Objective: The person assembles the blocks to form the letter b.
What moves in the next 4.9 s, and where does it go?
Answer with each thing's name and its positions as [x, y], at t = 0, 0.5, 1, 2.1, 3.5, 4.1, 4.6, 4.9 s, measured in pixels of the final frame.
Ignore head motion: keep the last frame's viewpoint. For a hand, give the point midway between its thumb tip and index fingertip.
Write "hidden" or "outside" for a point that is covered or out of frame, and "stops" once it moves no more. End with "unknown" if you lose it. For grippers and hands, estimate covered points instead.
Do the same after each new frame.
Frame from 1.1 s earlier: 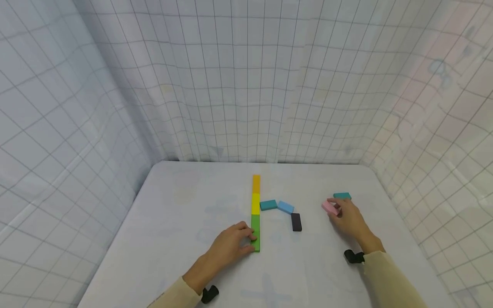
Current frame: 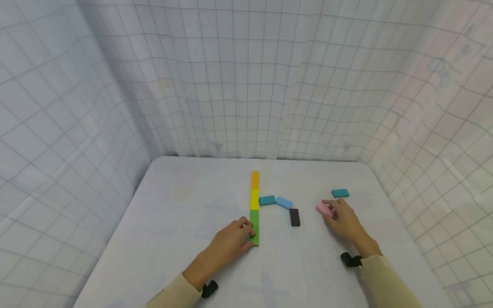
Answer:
pink block: [324, 210] [321, 212] [313, 210] [284, 228] [269, 239] stops
right hand: [315, 209] [311, 211] [304, 209] [276, 229] [258, 239] stops

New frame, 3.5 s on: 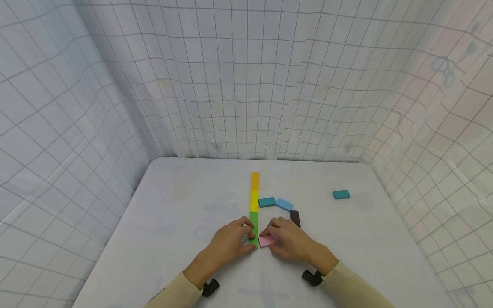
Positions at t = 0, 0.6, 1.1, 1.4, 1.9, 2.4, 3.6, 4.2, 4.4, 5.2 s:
right hand: [257, 242] [257, 242] [256, 242] [259, 240] [265, 232] [277, 221] [310, 201] [320, 197] [321, 197] [326, 196]

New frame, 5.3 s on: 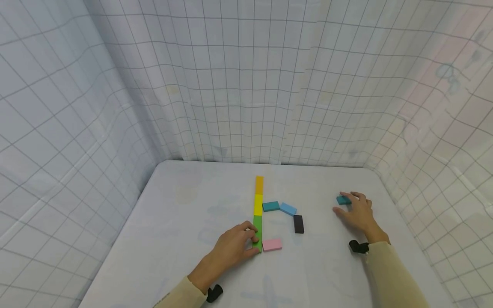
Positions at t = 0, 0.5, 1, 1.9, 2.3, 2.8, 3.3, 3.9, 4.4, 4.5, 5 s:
teal block: [344, 200] [344, 202] [342, 203] [341, 207] [339, 210] [336, 214] [331, 215] [323, 215] [318, 215] [317, 216] [312, 220]
right hand: [330, 201] [329, 202] [329, 203] [327, 206] [325, 209] [321, 213] [316, 216] [310, 217] [305, 216] [303, 216] [298, 221]

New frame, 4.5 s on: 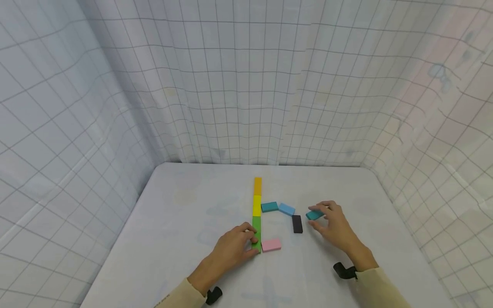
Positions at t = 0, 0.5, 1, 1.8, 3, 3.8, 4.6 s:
teal block: [315, 215] [310, 219] [303, 227] [293, 238] [290, 241] stops
right hand: [302, 216] [296, 220] [289, 229] [279, 241] [278, 244] [274, 242] [272, 242]

